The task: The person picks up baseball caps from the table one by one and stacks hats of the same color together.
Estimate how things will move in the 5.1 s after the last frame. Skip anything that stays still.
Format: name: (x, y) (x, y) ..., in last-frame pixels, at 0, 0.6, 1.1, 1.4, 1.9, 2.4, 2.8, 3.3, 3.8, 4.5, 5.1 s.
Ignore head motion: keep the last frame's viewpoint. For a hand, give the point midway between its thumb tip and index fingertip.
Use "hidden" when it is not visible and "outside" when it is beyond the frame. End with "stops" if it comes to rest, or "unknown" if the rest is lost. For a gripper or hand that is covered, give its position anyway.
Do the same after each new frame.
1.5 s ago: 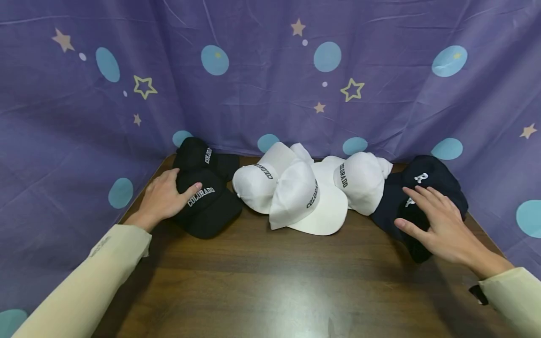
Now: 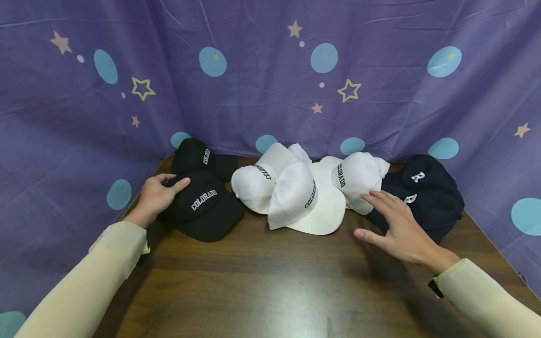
black COLORADO cap: (203, 203) (204, 210) (203, 225) (209, 238) (219, 246) stops
left hand: (176, 177) (180, 178) (190, 182) (204, 192) (213, 201) (214, 203) (213, 199) (212, 193) (213, 193) (227, 198) (237, 203)
right hand: (352, 213) (345, 216) (342, 216) (342, 216) (341, 216) (340, 216) (338, 215) (329, 206) (312, 196) (294, 192) (294, 190)

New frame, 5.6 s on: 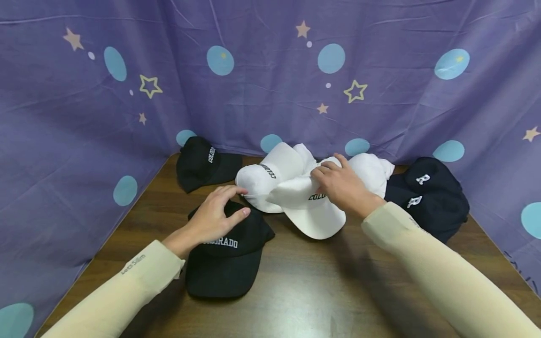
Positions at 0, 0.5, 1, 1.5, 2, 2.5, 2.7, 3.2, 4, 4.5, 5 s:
white COLORADO cap: (311, 200) (319, 208) (323, 231) (322, 246) stops
left hand: (243, 201) (244, 200) (244, 199) (248, 201) (253, 205) (254, 205) (254, 205) (255, 206) (261, 207) (273, 208) (276, 209)
right hand: (309, 186) (322, 192) (325, 213) (321, 226) (317, 230) (314, 226) (313, 224) (316, 216) (353, 210) (382, 201) (421, 194)

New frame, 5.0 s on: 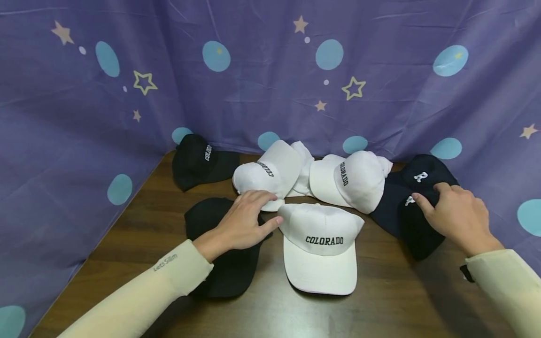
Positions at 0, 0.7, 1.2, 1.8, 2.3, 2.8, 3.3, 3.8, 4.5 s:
navy cap with R logo: (418, 216) (418, 216) (420, 217) (422, 217) (433, 211) (430, 222) (426, 237) (418, 252) (414, 259)
left hand: (274, 208) (271, 207) (269, 207) (268, 207) (267, 206) (266, 206) (264, 207) stops
right hand: (419, 192) (451, 212) (440, 210) (441, 191) (453, 187) (446, 190) (434, 200) (421, 212) (414, 206)

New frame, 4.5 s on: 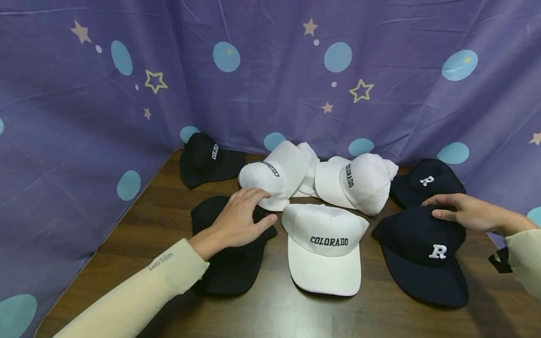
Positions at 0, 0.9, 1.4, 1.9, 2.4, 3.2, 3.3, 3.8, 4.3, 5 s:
left hand: (268, 207) (263, 203) (258, 199) (247, 191) (228, 176) (200, 158) (198, 157) (191, 159) (178, 158) (180, 159)
right hand: (419, 210) (406, 196) (383, 199) (367, 209) (363, 210) stops

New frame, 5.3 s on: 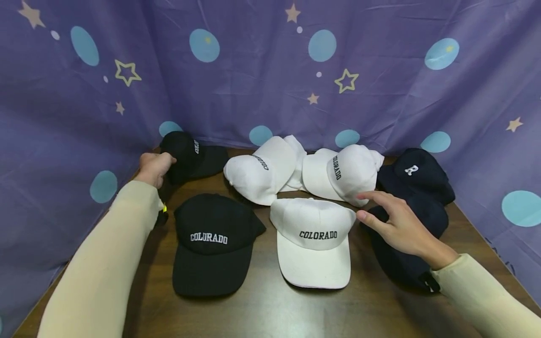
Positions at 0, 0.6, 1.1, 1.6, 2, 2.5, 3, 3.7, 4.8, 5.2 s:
black COLORADO cap: (191, 156) (190, 155) (186, 155) (182, 144) (184, 141) (204, 161) (212, 191) (212, 218) (214, 234) (216, 239)
left hand: (165, 158) (165, 143) (158, 131) (145, 114) (143, 108) (160, 121) (175, 144) (180, 170) (214, 195) (226, 219)
right hand: (350, 205) (351, 205) (351, 205) (353, 204) (352, 203) (349, 204) (343, 206) (335, 209) stops

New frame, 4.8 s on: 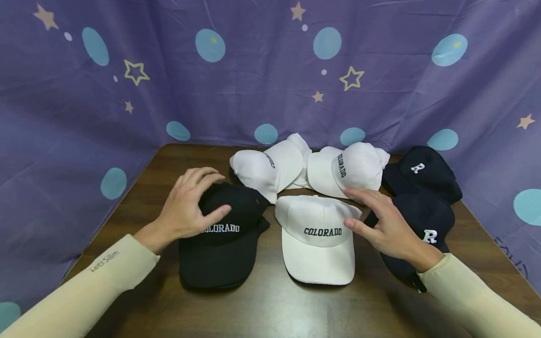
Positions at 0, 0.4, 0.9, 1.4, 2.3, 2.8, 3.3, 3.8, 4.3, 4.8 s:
white COLORADO cap: (265, 168) (265, 168) (265, 168) (265, 168) (265, 168) (272, 170) (271, 170) (267, 163) (263, 150) (261, 143)
left hand: (220, 192) (231, 216) (230, 216) (233, 191) (241, 156) (247, 162) (246, 165) (238, 150) (242, 139) (244, 122)

